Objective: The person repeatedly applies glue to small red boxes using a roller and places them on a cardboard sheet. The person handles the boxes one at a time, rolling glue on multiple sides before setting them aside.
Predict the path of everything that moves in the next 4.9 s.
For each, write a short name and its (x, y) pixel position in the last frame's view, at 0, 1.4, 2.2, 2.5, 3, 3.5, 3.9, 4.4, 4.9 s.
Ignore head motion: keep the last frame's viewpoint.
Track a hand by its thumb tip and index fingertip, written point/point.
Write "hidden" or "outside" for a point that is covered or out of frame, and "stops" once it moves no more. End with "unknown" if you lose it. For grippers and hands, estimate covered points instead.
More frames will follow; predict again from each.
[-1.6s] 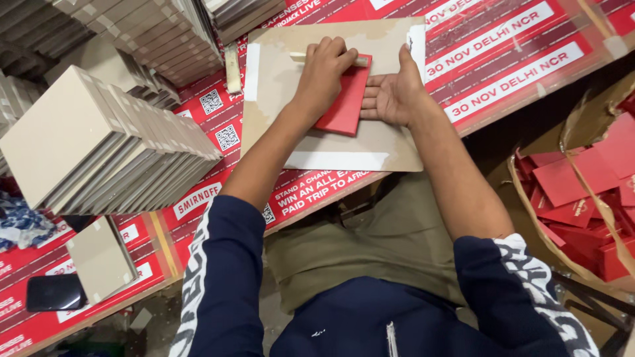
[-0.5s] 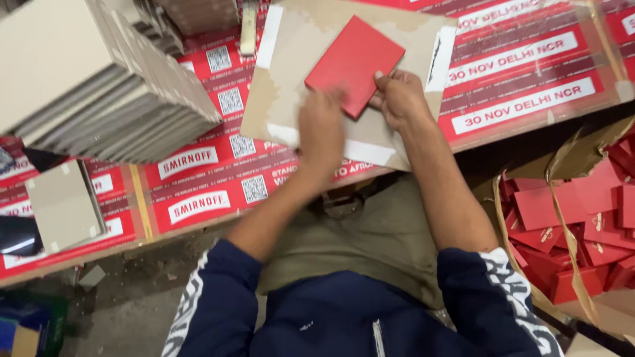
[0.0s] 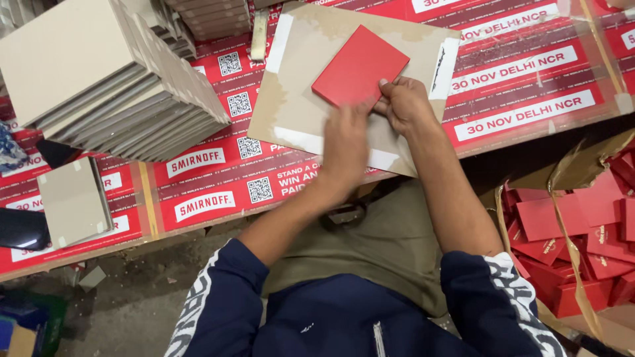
small red box with gold lettering: (360, 68) (384, 78) (385, 74) (386, 73) (391, 73) (394, 70) (388, 75) (391, 75) (383, 73)
flat metal hand tool with taped handle: (349, 109) (337, 36) (338, 82) (340, 102) (366, 37) (354, 30) (409, 47) (418, 44) (405, 50)
left hand: (357, 127)/(363, 102) (336, 46)/(349, 33) (338, 99)/(355, 81) (349, 102)/(363, 88) (385, 55)/(377, 51) (377, 45)/(370, 42) (422, 49)/(427, 32) (413, 63)/(430, 47) (402, 72)/(423, 71)
right hand: (383, 78)/(374, 77) (356, 142)/(373, 107) (368, 138)/(375, 107) (368, 137)/(376, 109) (367, 140)/(376, 110) (368, 140)/(375, 110) (369, 140)/(377, 117) (370, 139)/(377, 107) (364, 139)/(375, 106)

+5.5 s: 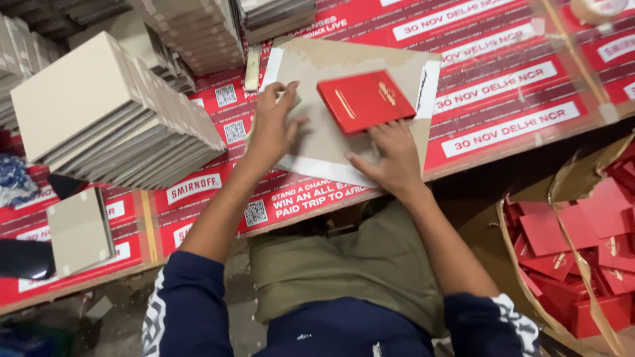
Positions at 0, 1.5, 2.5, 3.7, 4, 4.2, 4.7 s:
small red box with gold lettering: (365, 101) (376, 125) (322, 112) (299, 119) (331, 118) (324, 117) (339, 112)
flat metal hand tool with taped handle: (281, 107) (272, 110) hidden (330, 159) (302, 92) (356, 165) (349, 198)
left hand: (302, 123)/(302, 85) (348, 139)/(352, 124) (302, 136)/(294, 127) (306, 174)/(327, 142) (291, 126)/(309, 84) (331, 175)/(352, 146) (343, 213)/(360, 193)
right hand: (355, 157)/(367, 128) (428, 146)/(400, 135) (325, 135)/(328, 136) (311, 159)/(319, 161) (335, 149)/(340, 159) (333, 158)/(340, 156) (343, 139)/(348, 142)

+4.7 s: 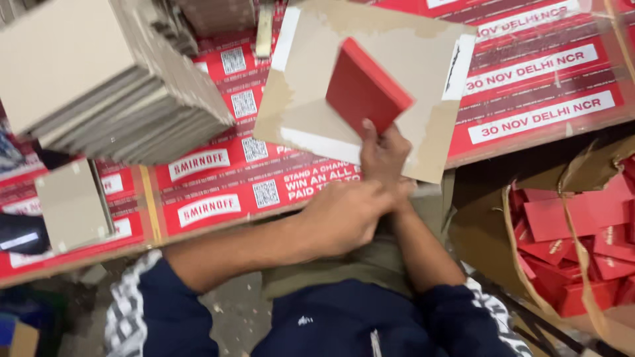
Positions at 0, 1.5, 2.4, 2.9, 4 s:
small red box with gold lettering: (367, 89) (393, 113) (375, 74) (376, 77) (377, 105)
flat metal hand tool with taped handle: (387, 192) (360, 77) (441, 111) (448, 121) (362, 56)
left hand: (376, 206)/(398, 186) (367, 103)/(370, 83) (398, 127)/(432, 79) (420, 135)/(441, 96) (352, 66)/(361, 39)
right hand: (370, 120)/(373, 123) (387, 131)/(393, 119) (379, 116)/(387, 119) (387, 111)/(384, 112) (375, 122)/(388, 97)

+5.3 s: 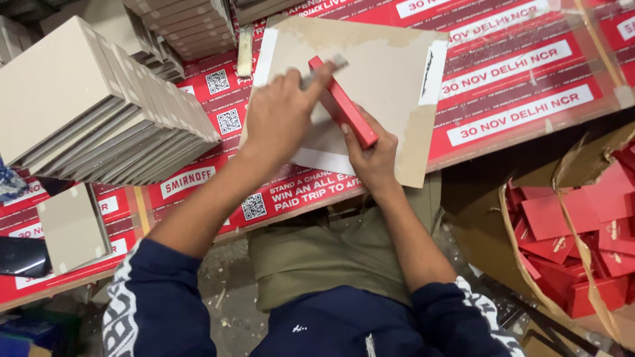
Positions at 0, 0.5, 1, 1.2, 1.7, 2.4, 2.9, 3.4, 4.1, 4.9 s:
small red box with gold lettering: (343, 103) (335, 100) (341, 103) (339, 102) (344, 102) (346, 100) (349, 89) (344, 91) (365, 97) (367, 94)
flat metal hand tool with taped handle: (319, 72) (352, 127) (329, 93) (283, 43) (264, 42) (311, 58) (364, 104) (377, 116) (347, 37) (338, 61)
left hand: (306, 104)/(332, 65) (346, 162)/(369, 118) (316, 98)/(329, 80) (294, 51)/(298, 29) (264, 49)/(265, 21) (307, 75)/(316, 46) (347, 131)/(373, 81) (356, 148)/(387, 107) (349, 45)/(364, 38) (333, 76)/(342, 54)
right hand: (348, 127)/(355, 103) (346, 128)/(352, 108) (347, 127)/(352, 108) (344, 126)/(352, 103) (350, 127)/(371, 108) (350, 115)/(367, 105) (366, 113)/(372, 98) (357, 116)/(367, 98) (377, 102)/(415, 75) (396, 86)/(396, 80)

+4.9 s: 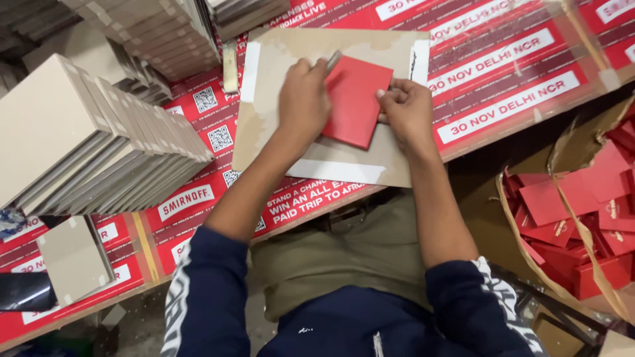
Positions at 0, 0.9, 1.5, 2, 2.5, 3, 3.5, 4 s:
small red box with gold lettering: (354, 101) (348, 100) (340, 112) (333, 109) (367, 98) (368, 96) (370, 105) (361, 98)
flat metal hand tool with taped handle: (321, 72) (307, 151) (276, 70) (292, 69) (326, 68) (337, 104) (341, 61) (347, 136)
left hand: (319, 87)/(325, 64) (315, 159)/(332, 149) (285, 74)/(281, 57) (298, 67)/(286, 48) (325, 74)/(338, 53) (340, 109)/(360, 105) (351, 77)/(356, 55) (356, 156)/(369, 142)
right hand: (382, 91)/(382, 85) (387, 82)/(381, 88) (349, 104)/(373, 68) (322, 158)/(328, 88) (368, 146)/(426, 103) (356, 150)/(410, 92) (358, 157)/(431, 94) (361, 157)/(413, 92)

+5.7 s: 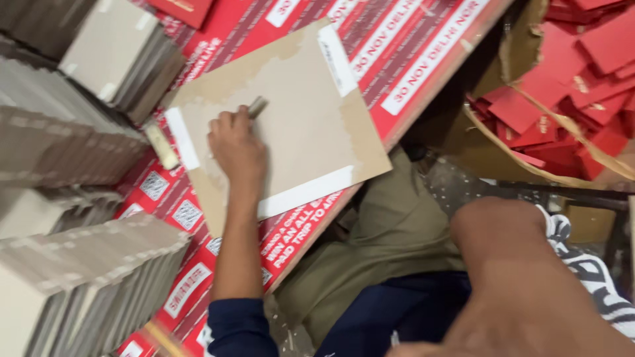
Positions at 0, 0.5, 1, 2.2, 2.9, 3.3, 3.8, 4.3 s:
flat metal hand tool with taped handle: (246, 116) (240, 122) (237, 127) (204, 135) (225, 125) (264, 150) (245, 107) (277, 94)
small red box with gold lettering: (183, 7) (183, 7) hidden outside (291, 119) (293, 118) (295, 119) (301, 118)
left hand: (248, 127)/(248, 111) (242, 129)/(243, 109) (241, 134)/(242, 114) (211, 135)/(203, 117) (226, 129)/(227, 115) (266, 151)/(271, 141) (261, 118)/(248, 108) (289, 94)/(294, 71)

